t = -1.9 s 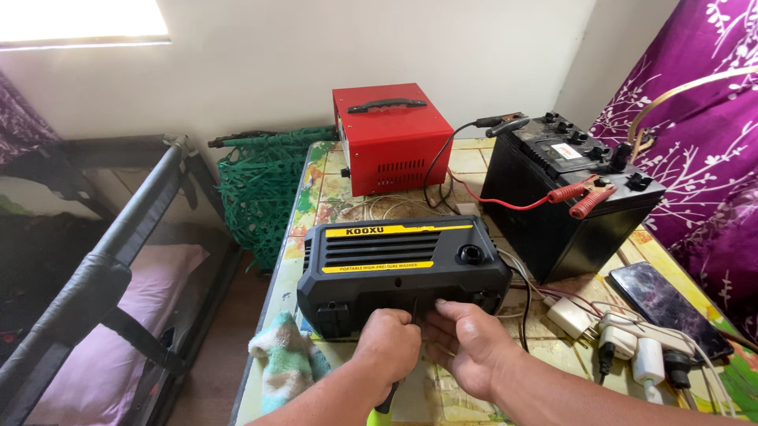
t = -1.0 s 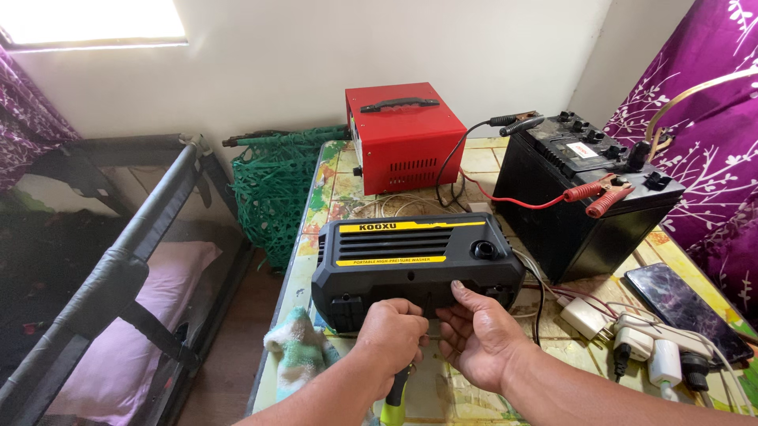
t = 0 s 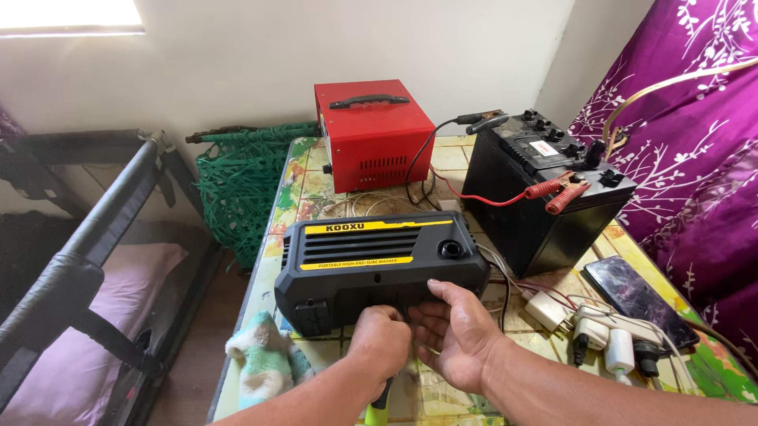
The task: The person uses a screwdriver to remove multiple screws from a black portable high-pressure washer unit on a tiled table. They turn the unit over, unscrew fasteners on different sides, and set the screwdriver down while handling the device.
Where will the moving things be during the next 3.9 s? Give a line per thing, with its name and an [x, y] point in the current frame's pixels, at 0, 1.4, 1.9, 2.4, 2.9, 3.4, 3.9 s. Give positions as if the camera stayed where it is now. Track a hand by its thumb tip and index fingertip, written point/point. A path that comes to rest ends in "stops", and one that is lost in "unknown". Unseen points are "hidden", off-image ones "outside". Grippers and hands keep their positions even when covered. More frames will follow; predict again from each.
black and yellow portable pressure washer: [381, 269] [388, 272] [389, 272] [391, 273] [394, 274] [390, 271] [399, 271]
lime green and black screwdriver: [383, 388] hidden hidden hidden hidden hidden [470, 350]
left hand: [403, 337]/[411, 339] [408, 309]/[387, 259] [407, 319]/[387, 265] [385, 330]/[389, 267] [380, 334]/[391, 264] stops
right hand: [432, 284]/[418, 304] [432, 324]/[426, 329] [426, 322]/[424, 332] [442, 330]/[440, 331] [446, 323]/[451, 321] [436, 326]/[440, 331] [456, 318]/[459, 330]

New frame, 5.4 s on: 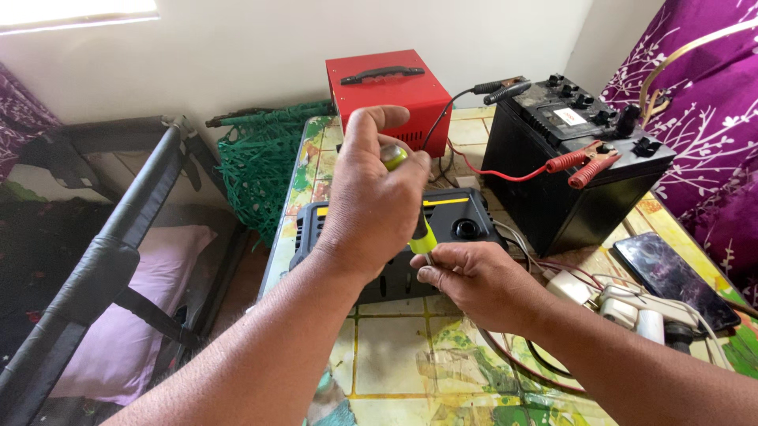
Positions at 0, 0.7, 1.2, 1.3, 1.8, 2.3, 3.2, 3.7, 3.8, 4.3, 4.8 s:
black and yellow portable pressure washer: [409, 243] [409, 243] [409, 243] [409, 243] [409, 243] [391, 245] [374, 241] [361, 240] [364, 239] [370, 235] [384, 227]
lime green and black screwdriver: [412, 207] [370, 184] [357, 179] [349, 178] [318, 163] [335, 150] [208, 221] [245, 232] [248, 230] [246, 236] [233, 223]
small dark screw: hidden hidden hidden hidden hidden hidden [316, 226] [341, 235] [342, 234] [344, 237] [337, 225]
left hand: [426, 154]/[406, 117] [395, 181]/[380, 180] [381, 170]/[366, 168] [374, 165]/[360, 164] [340, 150]/[323, 154] [360, 141]/[343, 139] [200, 205]/[204, 210] [231, 219]/[236, 223] [236, 219]/[232, 222] [238, 222]/[238, 229] [225, 206]/[228, 212]
right hand: [424, 276]/[420, 274] [459, 297]/[471, 292] [466, 304]/[475, 312] [469, 297]/[484, 318] [472, 269]/[489, 283] [471, 244]/[480, 216] [410, 279]/[416, 222] [415, 275]/[420, 221] [416, 274]/[422, 220] [407, 252]/[420, 224] [397, 230]/[410, 213]

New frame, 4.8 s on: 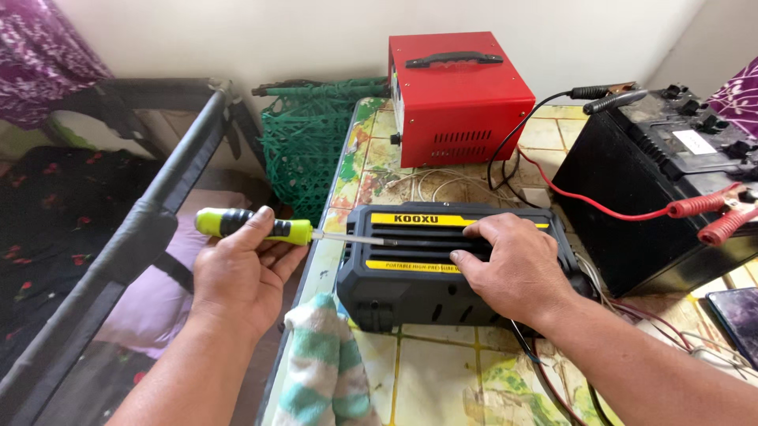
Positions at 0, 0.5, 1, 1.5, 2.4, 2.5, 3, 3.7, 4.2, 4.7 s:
black and yellow portable pressure washer: [456, 265] [448, 260] [439, 256] [430, 240] [430, 240] [430, 240] [430, 240] [455, 262] [461, 273] [452, 268]
lime green and black screwdriver: [272, 228] [281, 122] [353, 127] [374, 145] [367, 139] [369, 138] [371, 139] [357, 67] [388, 127] [404, 141]
left hand: [266, 210]/[267, 214] [305, 121]/[277, 110] [371, 138]/[359, 108] [396, 120]/[374, 96] [373, 120]/[382, 96] [389, 128]/[376, 105] [385, 118]/[381, 86] [367, 37]/[361, 32] [408, 115]/[395, 101] [427, 126]/[404, 113]
right hand: [460, 257]/[476, 236] [414, 228]/[435, 199] [403, 219]/[417, 206] [368, 195]/[363, 180] [357, 167]/[352, 144] [357, 170]/[353, 152] [360, 165]/[357, 143] [411, 200]/[420, 169] [443, 192]/[437, 186] [405, 184]/[394, 169]

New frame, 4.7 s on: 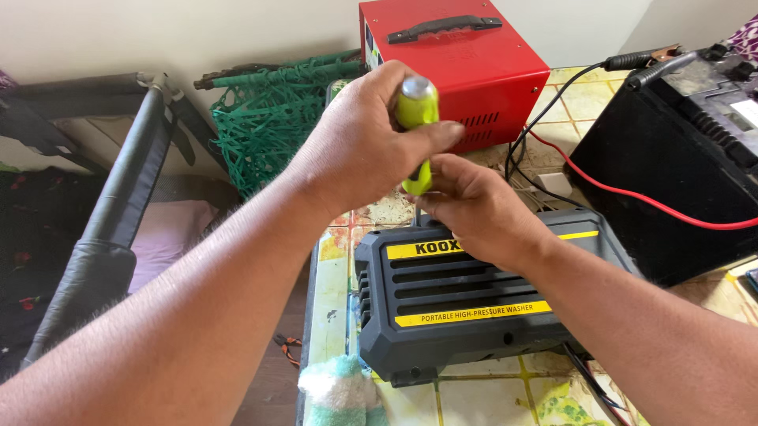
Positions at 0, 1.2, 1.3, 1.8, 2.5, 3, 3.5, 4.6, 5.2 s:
black and yellow portable pressure washer: [491, 298] [490, 299] [490, 299] [492, 300] [517, 302] stops
lime green and black screwdriver: [417, 148] [456, 132] [456, 134] [458, 132] [479, 135] [470, 138] [486, 133] [492, 130] [488, 118]
left hand: [454, 132]/[418, 114] [478, 126]/[449, 102] [478, 128]/[450, 105] [483, 124]/[456, 100] [525, 119]/[493, 101] [549, 95]/[484, 83] [527, 141]/[483, 99] [536, 131]/[514, 75] [528, 95]/[495, 42]
right hand: [419, 199]/[402, 179] [495, 201]/[484, 198] [495, 202]/[484, 198] [497, 202]/[484, 194] [465, 193]/[457, 170] [463, 178]/[451, 154] [462, 175]/[459, 159] [465, 180]/[467, 159] [475, 159]/[462, 141]

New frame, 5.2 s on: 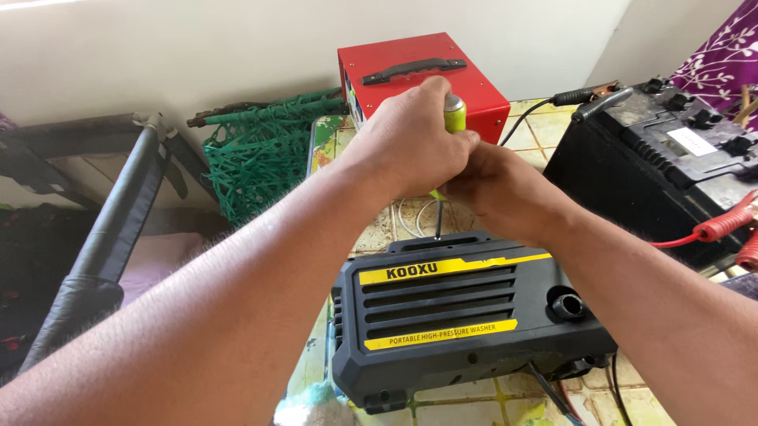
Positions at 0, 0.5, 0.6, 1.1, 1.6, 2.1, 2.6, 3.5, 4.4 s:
lime green and black screwdriver: [449, 151] [443, 146] [445, 145] [431, 163] [442, 163] [438, 165] [439, 171] [453, 168] [462, 156]
left hand: [479, 132]/[450, 86] [482, 140]/[434, 105] [482, 144]/[440, 111] [466, 147]/[431, 114] [488, 131]/[450, 101] [476, 141]/[439, 123] [476, 144]/[433, 133] [493, 159]/[440, 141] [502, 148]/[459, 129]
right hand: [440, 187]/[429, 171] [433, 190]/[426, 181] [438, 194]/[431, 184] [432, 251]/[464, 232] [431, 249]/[452, 239] [434, 248]/[454, 239] [439, 244]/[454, 235] [441, 208]/[436, 199] [445, 210]/[437, 186]

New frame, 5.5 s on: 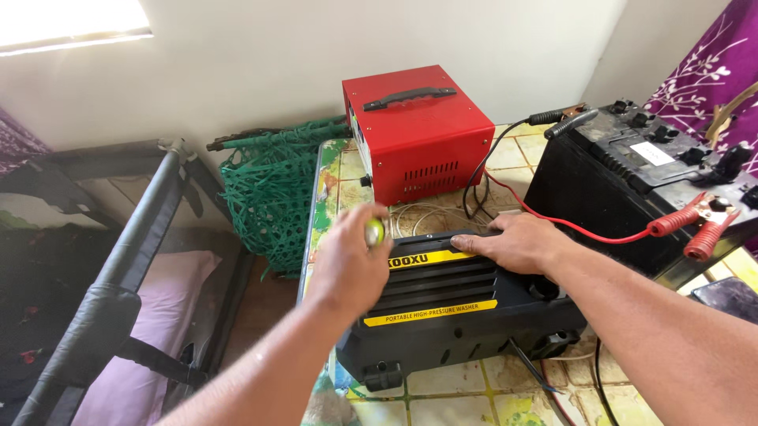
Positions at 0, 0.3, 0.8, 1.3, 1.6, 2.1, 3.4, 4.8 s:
black and yellow portable pressure washer: [456, 305] [452, 307] [455, 303] [457, 303] [463, 304] [462, 306] [446, 322] [469, 343]
lime green and black screwdriver: [374, 233] [358, 238] [358, 243] [369, 241] [372, 244] [357, 247] [329, 252] [441, 265]
left hand: [389, 242]/[381, 216] [376, 242]/[360, 220] [380, 244]/[354, 227] [387, 244]/[358, 228] [389, 249]/[359, 234] [366, 251]/[336, 242] [330, 269]/[320, 255] [439, 318]/[416, 253]
right hand: [454, 244]/[495, 232] [460, 248]/[496, 223] [482, 243]/[507, 234] [486, 243]/[512, 234] [492, 242]/[494, 268] [513, 239]/[497, 259] [530, 270]/[524, 252] [532, 286]/[532, 254]

